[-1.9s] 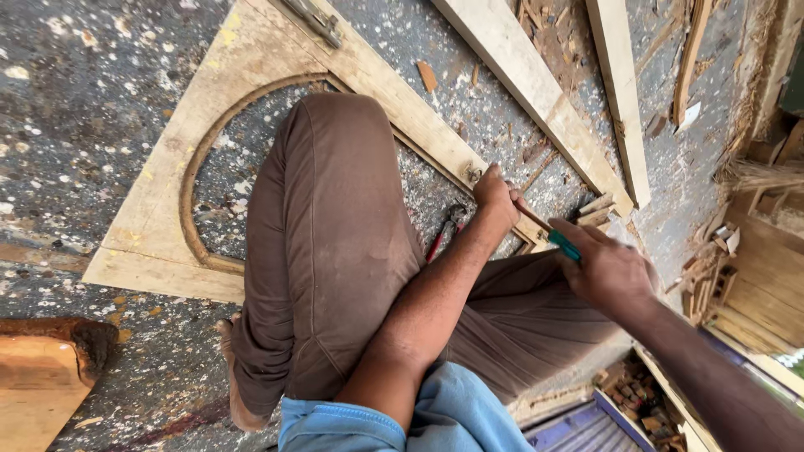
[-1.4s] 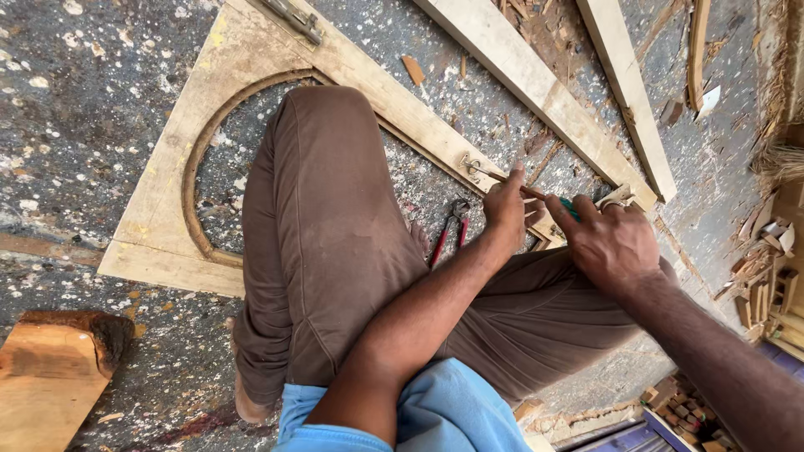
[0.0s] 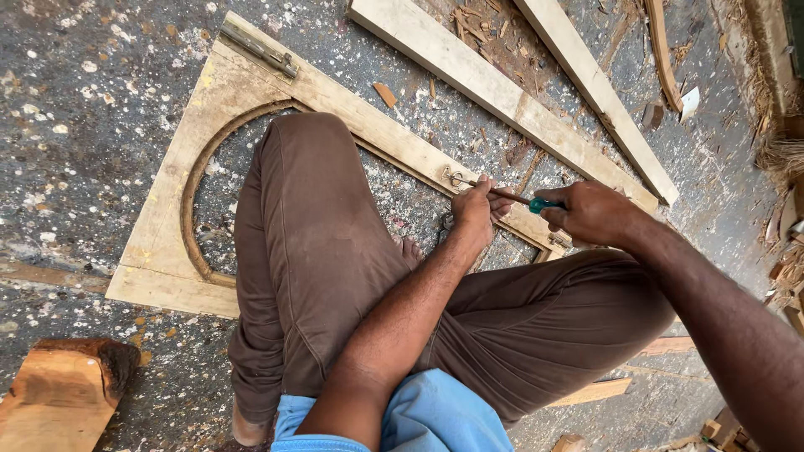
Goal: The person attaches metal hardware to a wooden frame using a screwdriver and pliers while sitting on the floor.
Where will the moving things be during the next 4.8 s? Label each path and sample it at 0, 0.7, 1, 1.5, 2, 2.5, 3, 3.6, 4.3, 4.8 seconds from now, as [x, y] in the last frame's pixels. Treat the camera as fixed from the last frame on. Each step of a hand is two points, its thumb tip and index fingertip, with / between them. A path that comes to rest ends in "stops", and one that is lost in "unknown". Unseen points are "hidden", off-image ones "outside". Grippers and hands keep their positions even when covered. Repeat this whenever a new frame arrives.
screwdriver with green handle: [520, 200] [524, 193] [526, 203] [522, 200] [517, 203] [523, 205] [520, 203] [517, 195] [513, 199] [579, 174]
left hand: [483, 178]/[496, 183] [484, 177]/[497, 184] [483, 177]/[496, 184] [481, 177]/[494, 182] [477, 178]/[491, 179] [481, 179]/[490, 178] [481, 173]/[491, 181] [478, 176]/[493, 179] [481, 174]/[488, 182] [462, 177]/[462, 165]
right hand: [544, 214]/[538, 194] [565, 210]/[531, 187] [544, 216]/[542, 200] [540, 218]/[536, 197] [533, 221]/[525, 196] [547, 226]/[534, 198] [539, 224]/[532, 196] [545, 215]/[523, 190] [529, 225]/[532, 204] [599, 211]/[596, 186]

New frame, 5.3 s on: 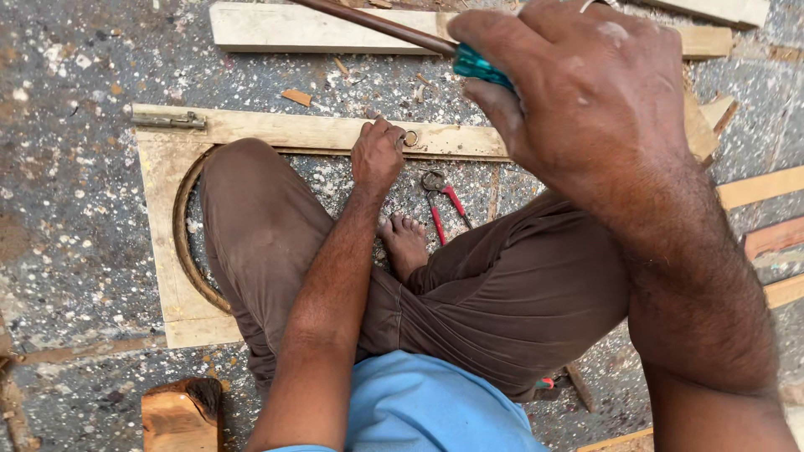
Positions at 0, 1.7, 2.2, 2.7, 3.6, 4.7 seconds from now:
screwdriver with green handle: [433, 44] hidden [590, 98] [454, 50] [447, 196] [448, 186]
left hand: [399, 141]/[398, 135] [478, 211]/[475, 206] [410, 181]/[409, 175] outside [410, 165]/[428, 162] [409, 159]/[430, 166]

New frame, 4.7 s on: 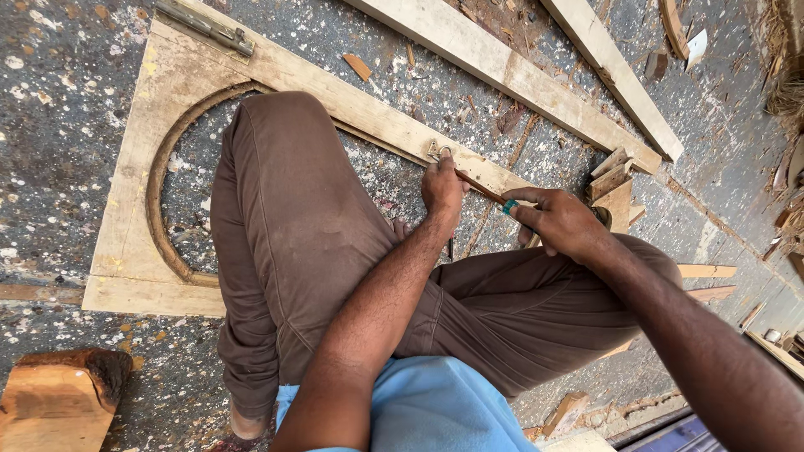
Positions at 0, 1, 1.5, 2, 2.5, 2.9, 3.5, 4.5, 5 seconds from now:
screwdriver with green handle: [499, 200] [485, 173] [488, 177] [479, 169] [491, 185] [498, 185] [489, 183] [500, 184] [501, 176]
left hand: [445, 155]/[457, 168] [432, 157]/[443, 153] [432, 160]/[447, 155] [426, 158]/[440, 156] [429, 156]/[457, 161] [437, 162]/[467, 157] [428, 163]/[456, 165] [431, 162]/[456, 161] [434, 158]/[461, 159]
right hand: [513, 210]/[509, 199] [511, 195]/[490, 171] [504, 188]/[493, 180] [502, 183]/[490, 166] [507, 197]/[498, 177] [515, 194]/[502, 179] [511, 214]/[492, 178] [529, 193]/[508, 176] [517, 193]/[510, 181]

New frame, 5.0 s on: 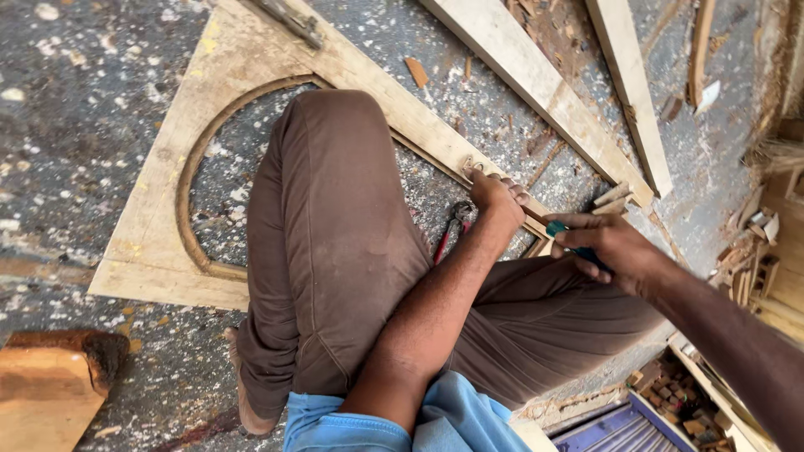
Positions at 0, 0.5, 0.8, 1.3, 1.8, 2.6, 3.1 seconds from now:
screwdriver with green handle: [543, 221] [545, 215] [539, 210] [538, 206] [541, 219] [531, 248] [542, 247]
left hand: [469, 170]/[497, 180] [471, 164]/[501, 175] [473, 165]/[506, 175] [482, 157]/[504, 167] [491, 161]/[503, 166] [501, 167]/[505, 186] [509, 170]/[508, 186]
right hand: [556, 245]/[548, 226] [567, 242]/[559, 214] [575, 247]/[549, 214] [570, 244]/[554, 210] [571, 249]/[549, 218] [533, 277]/[535, 240] [547, 285]/[551, 238]

